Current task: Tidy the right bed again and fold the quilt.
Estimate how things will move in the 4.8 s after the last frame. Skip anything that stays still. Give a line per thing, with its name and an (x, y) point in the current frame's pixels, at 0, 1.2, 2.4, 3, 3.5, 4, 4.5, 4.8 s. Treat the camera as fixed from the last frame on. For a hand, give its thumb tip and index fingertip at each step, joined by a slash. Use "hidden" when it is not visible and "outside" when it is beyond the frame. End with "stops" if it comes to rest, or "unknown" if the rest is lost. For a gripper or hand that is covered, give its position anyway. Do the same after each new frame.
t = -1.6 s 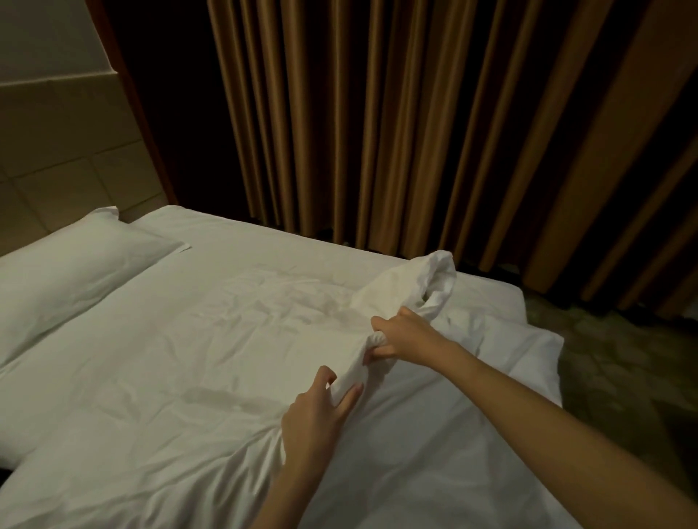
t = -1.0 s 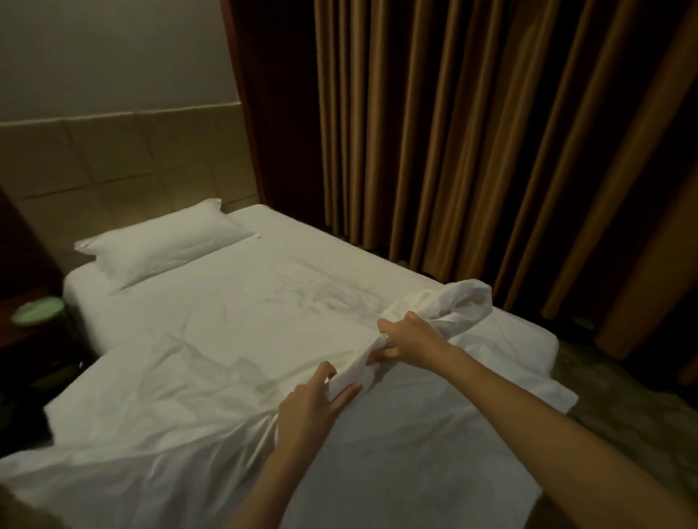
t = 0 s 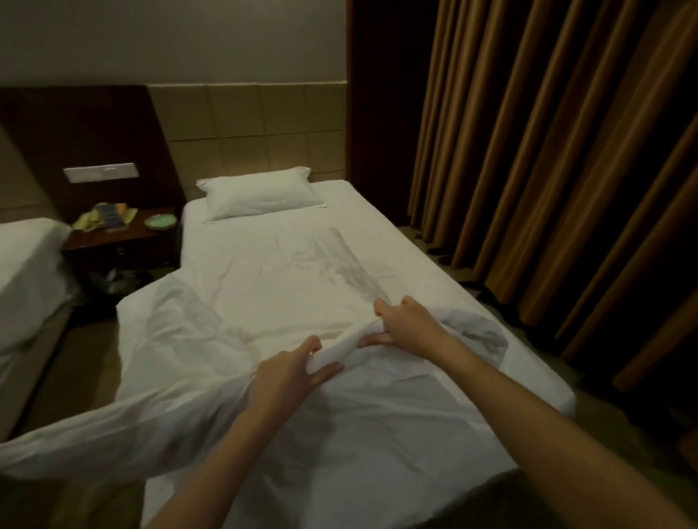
white quilt: (300, 338) (311, 362) (348, 348) (333, 341) (338, 335) (347, 339) stops
left hand: (341, 361)/(319, 349) (428, 476)/(413, 466) (510, 475)/(513, 447) (476, 420)/(473, 423) (464, 420)/(467, 428) (502, 460)/(498, 441) (494, 464)/(511, 459) (488, 475)/(505, 456)
right hand: (356, 344)/(378, 313) (451, 499)/(448, 462) (508, 462)/(522, 439) (503, 453)/(513, 432) (496, 444)/(503, 427) (513, 447)/(522, 435) (516, 452)/(525, 438) (515, 472)/(527, 457)

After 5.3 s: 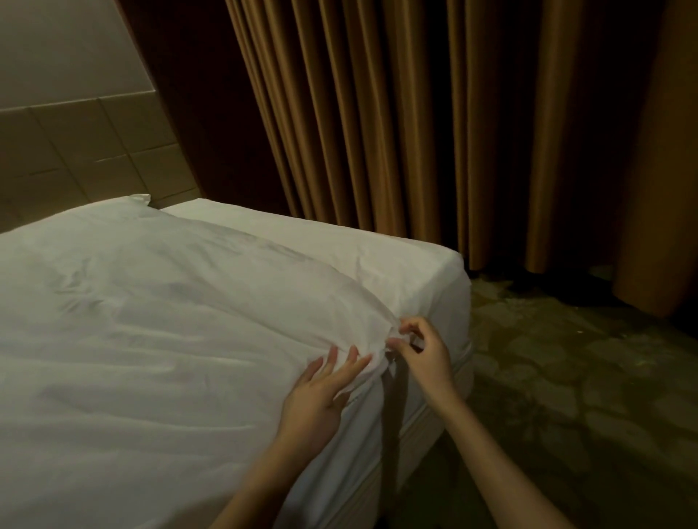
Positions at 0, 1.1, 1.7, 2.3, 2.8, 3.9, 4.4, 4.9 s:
white quilt: (147, 327) (87, 353) (17, 398) (17, 398) outside outside outside outside
left hand: (345, 384)/(366, 348) (307, 415)/(326, 392) outside unknown
right hand: (386, 339)/(397, 335) (380, 356)/(381, 333) outside unknown

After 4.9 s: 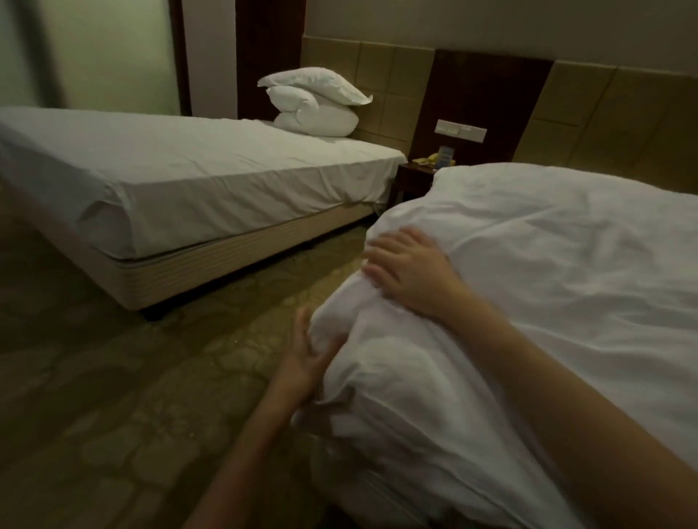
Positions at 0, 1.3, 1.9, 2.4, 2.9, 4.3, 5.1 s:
white quilt: (534, 300) (548, 309) (594, 356) (607, 390) (607, 390) (607, 390) (505, 181)
left hand: (351, 331)/(320, 297) (556, 332)/(559, 287) (546, 337)/(536, 302) (594, 151)/(582, 153) outside/(521, 9) (449, 143)/(445, 145) (459, 180)/(448, 175)
right hand: (365, 266)/(363, 259) (649, 373)/(637, 324) (644, 361)/(638, 331) outside outside/(680, 36) (463, 151)/(469, 154) (471, 180)/(477, 191)

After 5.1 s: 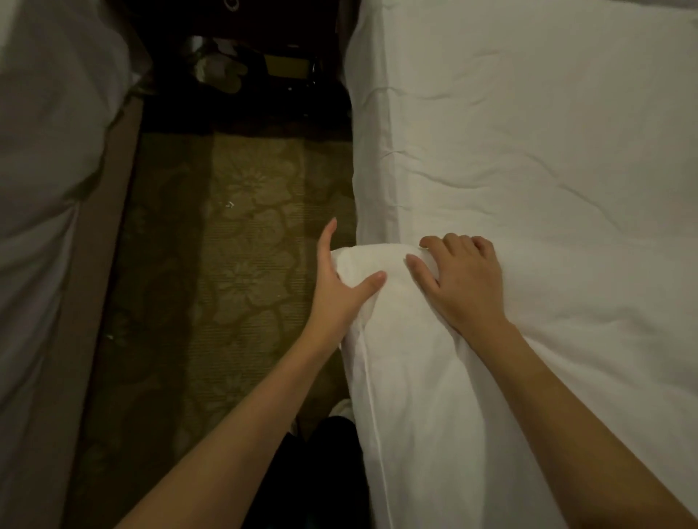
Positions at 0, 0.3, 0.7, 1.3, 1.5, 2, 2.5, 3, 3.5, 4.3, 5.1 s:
white quilt: (545, 365) (583, 329) (588, 298) (528, 353) (524, 359) (516, 360) (525, 316) (589, 253) (547, 276) (559, 335) (591, 447)
left hand: (385, 275)/(336, 222) (403, 199)/(376, 139) (389, 185)/(348, 153) (396, 257)/(356, 225) (404, 264)/(358, 225) (411, 263)/(359, 246) (463, 217)/(378, 162) (499, 112)/(498, 11) (415, 130)/(418, 120) (406, 233)/(383, 209) outside
right hand: (414, 253)/(426, 248) (454, 185)/(475, 217) (459, 180)/(472, 208) (470, 203)/(472, 214) (470, 205)/(471, 213) (464, 208)/(468, 215) (494, 170)/(499, 194) (554, 72)/(549, 114) (472, 144)/(493, 160) (449, 240)/(452, 223) outside

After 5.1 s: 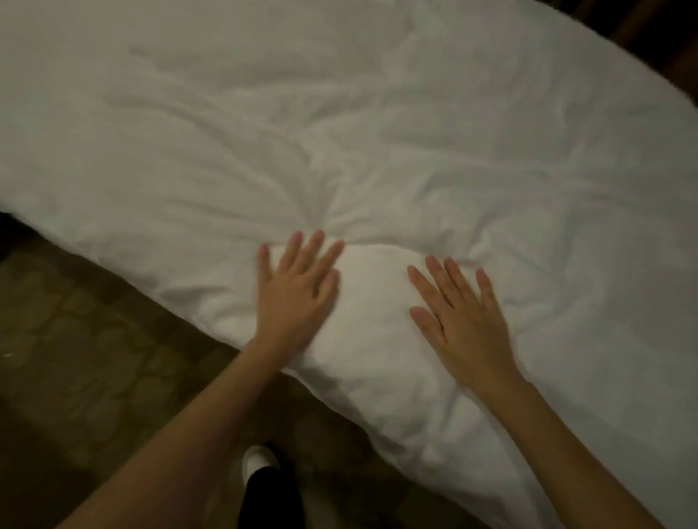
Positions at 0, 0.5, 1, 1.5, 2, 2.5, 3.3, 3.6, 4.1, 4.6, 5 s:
white quilt: (425, 202) (425, 202) (425, 202) (425, 202) (425, 202) (425, 202) (402, 166) (388, 153) (383, 149) (393, 148) (381, 139)
left hand: (335, 273)/(339, 246) (372, 314)/(355, 273) (453, 174)/(460, 120) outside outside outside (320, 2)/outside outside outside/(261, 15) (282, 15)/(266, 35) (281, 22)/(264, 43)
right hand: (415, 301)/(415, 269) (468, 374)/(453, 331) (601, 277)/(576, 234) (527, 50)/(545, 16) outside outside outside outside outside outside outside

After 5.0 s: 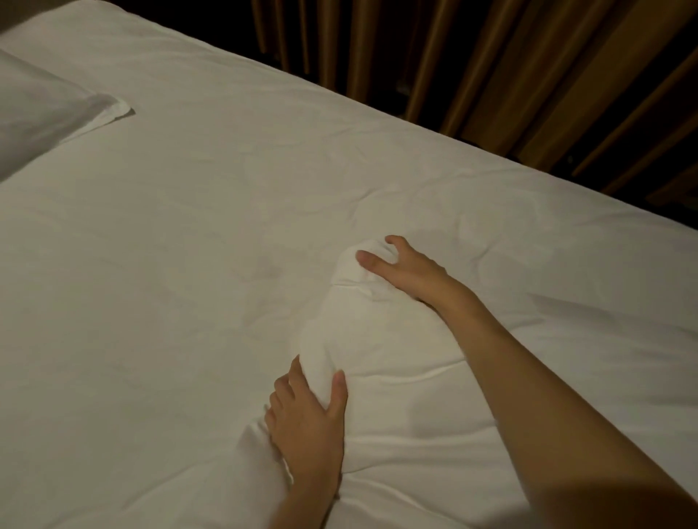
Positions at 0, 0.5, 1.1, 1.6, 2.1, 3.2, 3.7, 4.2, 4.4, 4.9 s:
white quilt: (469, 409) (446, 411) (423, 328) (399, 347) (394, 339) (537, 469) (537, 469) outside outside outside
left hand: (337, 371)/(300, 367) (341, 371)/(309, 368) (281, 237)/(265, 258) (278, 300)/(272, 304) (277, 304)/(273, 306) (370, 324)/(352, 281) outside outside outside outside
right hand: (355, 249)/(384, 236) (327, 283)/(382, 244) (328, 82)/(351, 48) (332, 203)/(344, 197) (332, 190)/(341, 196) (594, 391)/(577, 348) outside outside outside outside

